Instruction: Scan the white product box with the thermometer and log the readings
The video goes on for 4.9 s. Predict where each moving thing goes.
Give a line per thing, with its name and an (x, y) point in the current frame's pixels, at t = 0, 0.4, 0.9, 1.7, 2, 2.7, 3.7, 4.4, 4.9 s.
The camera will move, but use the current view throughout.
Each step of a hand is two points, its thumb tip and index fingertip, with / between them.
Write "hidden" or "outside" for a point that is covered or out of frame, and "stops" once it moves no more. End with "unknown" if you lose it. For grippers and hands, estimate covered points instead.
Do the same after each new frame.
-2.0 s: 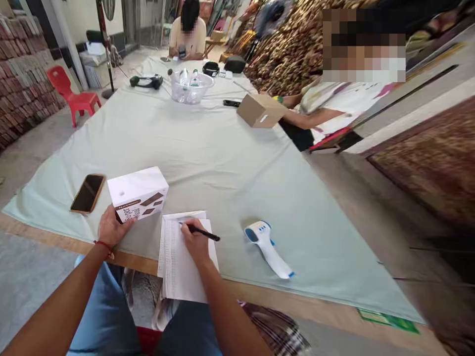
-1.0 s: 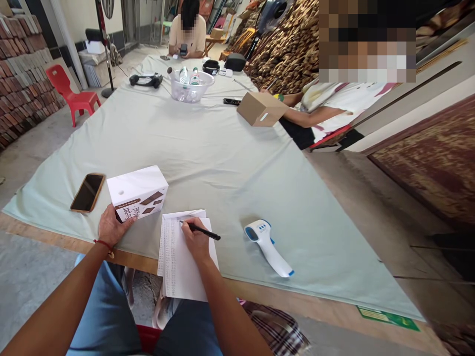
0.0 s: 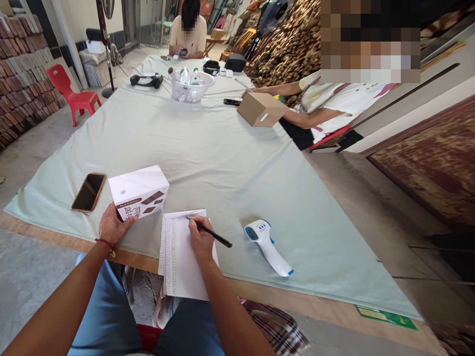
white Super Meal product box: (139, 193) (140, 192) (144, 200) (142, 201) (143, 202) (143, 202) (129, 190) (130, 189) (133, 190)
white and blue infrared thermometer: (267, 245) (267, 245) (258, 230) (150, 204) (152, 206) (152, 208) (254, 248) (252, 224) (257, 234)
black pen: (211, 232) (199, 230) (199, 229) stops
left hand: (136, 215)/(124, 204) (136, 216)/(124, 202) (124, 212)/(125, 203) (131, 218)/(129, 207) (131, 218)/(129, 207) (132, 221)/(130, 208) (129, 212)/(116, 203) stops
right hand: (193, 220)/(191, 222) (213, 223)/(201, 211) (242, 230)/(249, 234) (144, 208)/(148, 216) (145, 209)/(148, 217) (144, 211)/(146, 214) (227, 246)/(226, 249) (251, 231)/(256, 221) (207, 222)/(199, 223)

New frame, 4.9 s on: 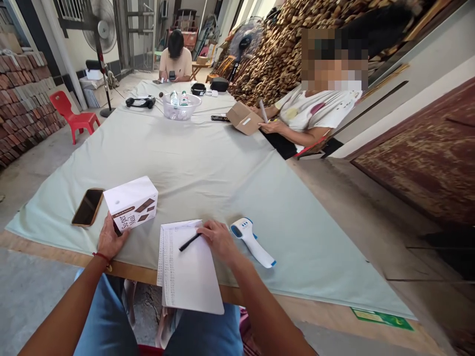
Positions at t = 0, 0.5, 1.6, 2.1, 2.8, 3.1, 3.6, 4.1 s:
right hand: (203, 232)/(196, 234) (185, 233)/(184, 232) (182, 237)/(181, 238) stops

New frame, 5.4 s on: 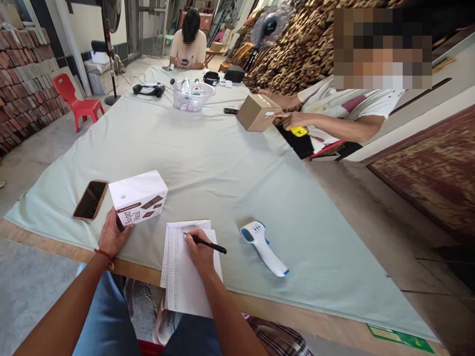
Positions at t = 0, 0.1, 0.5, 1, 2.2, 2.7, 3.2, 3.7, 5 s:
white Super Meal product box: (139, 198) (138, 198) (138, 198) (138, 198) (138, 200) (135, 200) (136, 199) (135, 199) (125, 193)
white and blue infrared thermometer: (263, 246) (263, 246) (263, 246) (263, 246) (246, 231) (147, 226) (149, 225) (148, 225) (243, 252)
black pen: (206, 242) (205, 242) (208, 243) (206, 243) (200, 230) stops
left hand: (130, 223)/(121, 208) (130, 223)/(121, 208) (130, 223)/(121, 209) (130, 223)/(121, 208) (124, 219)/(120, 207) (123, 219)/(121, 208) (123, 220)/(121, 208) (123, 219)/(120, 207) (125, 217)/(110, 203)
right hand: (190, 236)/(188, 239) (190, 236)/(188, 239) (190, 236)/(189, 238) (190, 236)/(189, 239) (233, 235)/(235, 238) (144, 234)/(146, 243) (144, 234)/(143, 241) (144, 234)/(143, 241) (226, 257)/(224, 255)

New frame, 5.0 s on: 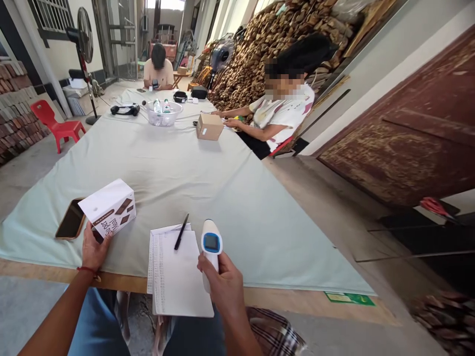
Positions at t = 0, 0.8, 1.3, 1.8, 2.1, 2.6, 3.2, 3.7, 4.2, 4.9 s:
white and blue infrared thermometer: (211, 247) (223, 246) stops
black pen: (181, 232) (181, 232) (183, 224) (193, 242) (189, 245) stops
left hand: (111, 232)/(95, 220) (113, 233)/(96, 220) (113, 234)/(96, 220) (114, 235)/(98, 221) (115, 235)/(99, 222) (110, 240)/(95, 233) (165, 270)/(162, 251) (164, 270)/(162, 250) unknown
right hand: (199, 254)/(199, 254) (198, 231)/(192, 222) (190, 222)/(187, 223) (174, 239)/(175, 239) (172, 242)/(173, 245) stops

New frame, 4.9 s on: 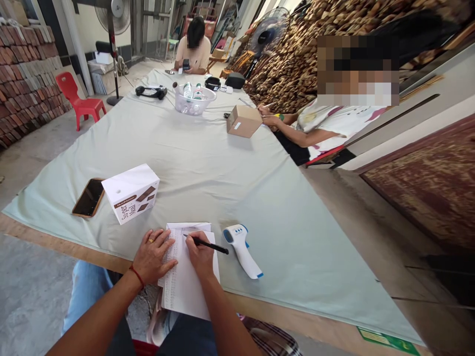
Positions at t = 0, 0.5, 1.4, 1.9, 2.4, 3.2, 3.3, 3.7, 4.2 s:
white Super Meal product box: (131, 193) (131, 193) (131, 193) (131, 193) (131, 193) (130, 192) (133, 194) (151, 202) (150, 201)
white and blue infrared thermometer: (242, 249) (242, 249) (242, 249) (242, 249) (242, 249) (237, 240) (239, 238) (173, 236) (163, 230)
black pen: (208, 244) (206, 244) (206, 244) (208, 245) (215, 250) (198, 244) stops
left hand: (176, 261)/(176, 242) (176, 261)/(176, 242) (176, 261)/(176, 243) (176, 261)/(176, 243) (176, 261)/(175, 242) (132, 219)/(106, 207) unknown
right hand: (190, 237)/(189, 240) (189, 237)/(189, 241) (190, 238)/(190, 241) (190, 238)/(190, 241) (199, 233)/(195, 230) (234, 247)/(238, 241) (232, 244)/(234, 240) (169, 242)/(170, 253) (157, 236)/(158, 247)

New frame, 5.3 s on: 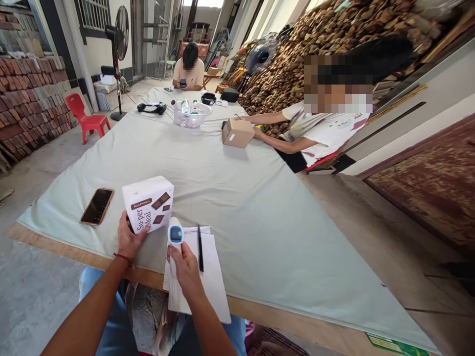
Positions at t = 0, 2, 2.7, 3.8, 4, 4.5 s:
white and blue infrared thermometer: (175, 238) (241, 252) stops

